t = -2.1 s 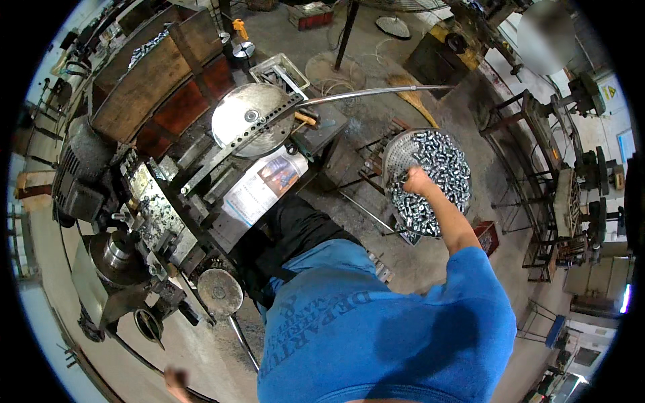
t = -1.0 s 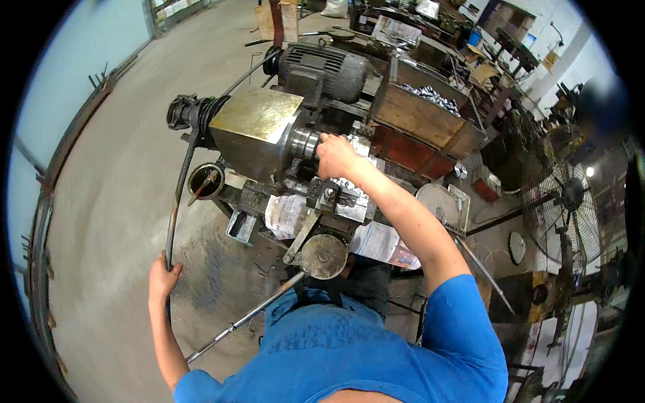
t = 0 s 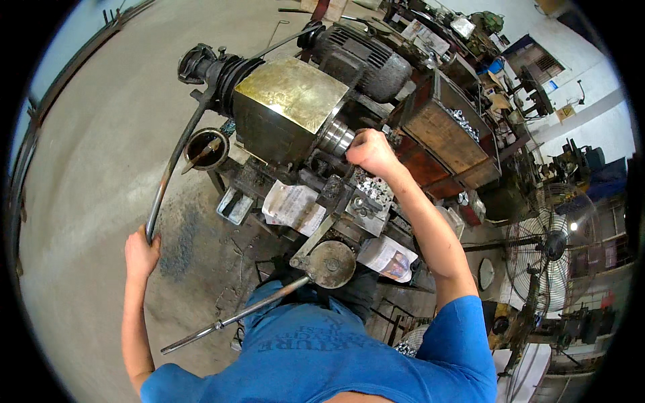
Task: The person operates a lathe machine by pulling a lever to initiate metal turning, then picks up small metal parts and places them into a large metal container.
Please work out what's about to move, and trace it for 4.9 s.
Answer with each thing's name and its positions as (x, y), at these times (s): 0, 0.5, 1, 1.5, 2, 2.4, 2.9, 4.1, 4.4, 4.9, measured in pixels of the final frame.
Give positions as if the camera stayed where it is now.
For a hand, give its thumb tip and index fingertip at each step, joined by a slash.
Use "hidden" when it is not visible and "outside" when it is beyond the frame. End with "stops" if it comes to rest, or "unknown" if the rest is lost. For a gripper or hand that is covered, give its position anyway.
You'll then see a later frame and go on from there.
long curved metal lever: (158, 204) (120, 170) (120, 193) (120, 193) (120, 193) (120, 193) (120, 193) (152, 191) (156, 192) (162, 196)
straight steel feed lever: (474, 305) (474, 305) (474, 305) (459, 299) (420, 330) (430, 325) (463, 297) (464, 303) stops
lathe carriage with tool posts: (372, 193) (372, 193) (372, 193) (338, 177) (344, 176) (334, 173) (328, 172) (375, 186) stops
metal disc with perforated link bar: (443, 233) (443, 233) (443, 233) (420, 230) (430, 235) (425, 234) (415, 228) (439, 233) stops
small shiny metal part: hidden hidden (346, 150) (346, 150) (346, 150) (346, 150) (346, 150) hidden hidden (393, 149)
left hand: (156, 237)/(147, 235) (99, 193)/(99, 185) (222, 214)/(220, 204) (198, 216)/(195, 204) (191, 237)/(189, 231) (205, 214)/(203, 205) (229, 207)/(218, 207) (165, 206)/(146, 208) (169, 200)/(164, 201) (175, 198)/(172, 196)
right hand: (353, 154)/(357, 151) (348, 149)/(348, 143) (438, 245)/(439, 237) (451, 307)/(460, 301) (410, 332)/(419, 329) (422, 326)/(432, 323) (457, 295)/(463, 292) (336, 165)/(338, 157) (345, 163)/(345, 156) (392, 179)/(394, 161)

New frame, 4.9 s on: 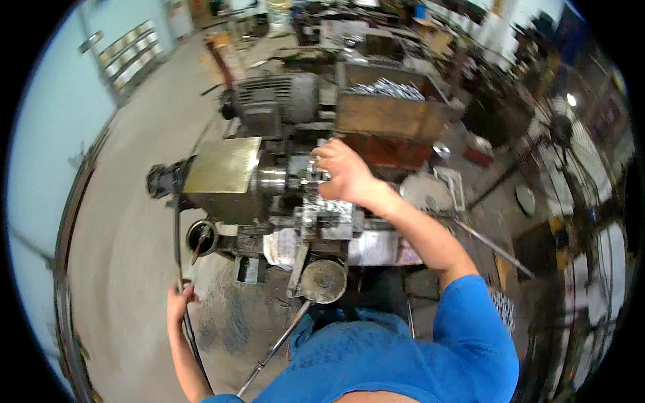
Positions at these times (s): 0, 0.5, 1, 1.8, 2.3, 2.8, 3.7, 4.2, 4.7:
long curved metal lever: (180, 287) (164, 266) (176, 288) (186, 317) (186, 317) (184, 301) (143, 293) (147, 293) (149, 294)
small shiny metal part: hidden hidden hidden (347, 246) (325, 232) (293, 178) stops
left hand: (192, 285)/(190, 284) (172, 275)/(175, 274) (181, 279)/(180, 280) (339, 245)/(350, 257) (274, 239)/(275, 244) (196, 317)/(190, 312) (140, 306)/(139, 303) (149, 308)/(145, 302) (151, 308)/(148, 307)
right hand: (329, 186)/(325, 169) (488, 298)/(491, 295) (477, 309)/(483, 307) (363, 278)/(346, 261) (341, 257)/(331, 241) (301, 190)/(301, 182) (320, 217)/(315, 207) (364, 276)/(352, 267) (339, 286)/(324, 276)

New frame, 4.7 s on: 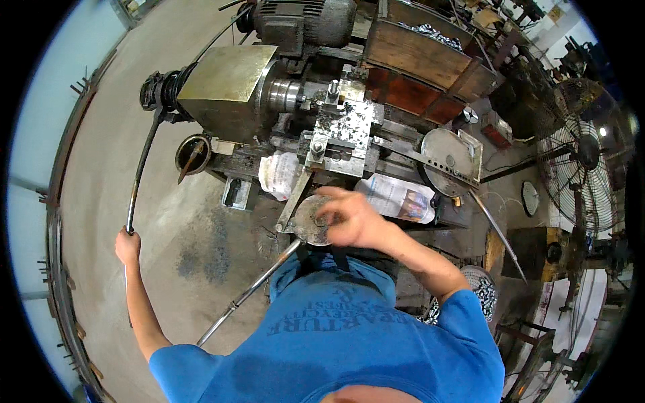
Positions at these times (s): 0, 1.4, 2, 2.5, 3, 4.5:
lathe carriage with tool posts: (343, 131) (343, 131) (343, 131) (343, 131) (343, 131) (323, 127)
left hand: (131, 232)/(129, 231) (135, 233)/(132, 233) (137, 231)/(132, 227) (230, 204)/(226, 199) (213, 203)/(207, 196) (211, 206)/(205, 199)
right hand: (337, 230)/(323, 215) (407, 372)/(362, 364) (452, 332)/(435, 308) (433, 260)/(427, 232) (483, 236)/(496, 215) (492, 250)/(501, 244)

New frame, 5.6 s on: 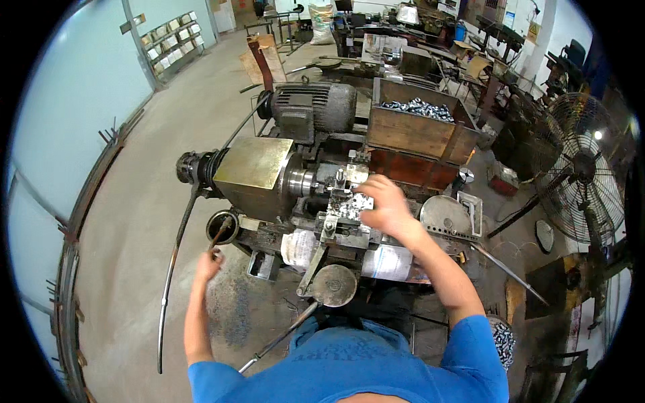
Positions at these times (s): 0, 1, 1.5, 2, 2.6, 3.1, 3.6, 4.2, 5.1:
long curved metal lever: (169, 277) (200, 241) (197, 216) (193, 218) hidden hidden (206, 265) (192, 284) (188, 268)
small shiny metal part: hidden hidden hidden hidden hidden (345, 251) (346, 269) (321, 180) hidden
left hand: (221, 258)/(219, 253) (206, 254)/(205, 255) (205, 252)/(204, 252) (204, 252)/(202, 252) (193, 258)/(188, 256) (343, 245)/(350, 246) (346, 273)/(343, 271) (198, 290)/(190, 288) (190, 292)/(184, 287)
right hand: (367, 212)/(360, 191) (403, 143)/(409, 124) (451, 309)/(460, 300) (481, 333)/(488, 330) (476, 329)/(479, 329) (367, 289)/(365, 277) (358, 298)/(352, 282) (324, 197)/(325, 192) (316, 184)/(324, 183)

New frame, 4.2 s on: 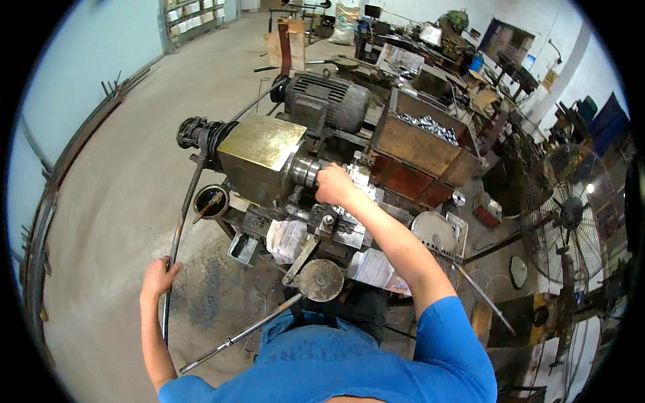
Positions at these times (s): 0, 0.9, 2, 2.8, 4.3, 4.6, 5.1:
long curved metal lever: (173, 257) (172, 239) (154, 246) (154, 246) (154, 246) (154, 246) (179, 235)
straight steel feed lever: (487, 298) (487, 298) (486, 296) (437, 336) (485, 298) stops
lathe carriage with tool posts: (354, 212) (354, 212) (354, 212) (341, 204) (350, 211) stops
left hand: (177, 264)/(169, 261) (167, 265)/(161, 259) (224, 250)/(226, 244) (220, 275)/(218, 270) (224, 253)/(220, 246) (152, 209)/(146, 206) (181, 245)/(172, 244)
right hand: (324, 192)/(326, 187) (320, 177)/(327, 178) (471, 282)/(477, 272) (427, 344)/(437, 342) (420, 238)/(424, 220) (323, 197)/(322, 186) (330, 190)/(335, 183)

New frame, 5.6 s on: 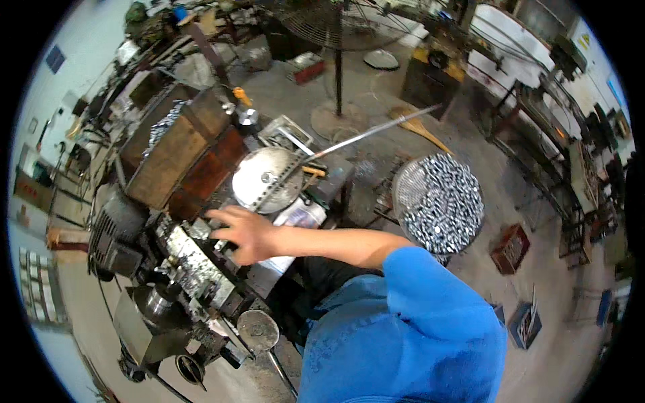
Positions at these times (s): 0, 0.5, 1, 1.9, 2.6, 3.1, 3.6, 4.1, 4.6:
long curved metal lever: (175, 391) (169, 387) (164, 383) outside outside outside outside stops
straight steel feed lever: (374, 129) (374, 129) (374, 129) (374, 129) (374, 129) (374, 129) (372, 130) (400, 183) (387, 202)
left hand: outside outside (211, 402)/outside outside outside outside (233, 361)/(229, 357) (268, 388)/(265, 386) (249, 372)/(246, 370)
right hand: (240, 252)/(220, 235) (417, 182)/(421, 174) (413, 184)/(415, 178) (193, 290)/(182, 285) (171, 292)/(170, 284) (183, 283)/(172, 280) (347, 145)/(338, 132) (397, 195)/(398, 182) (389, 212)/(392, 201)

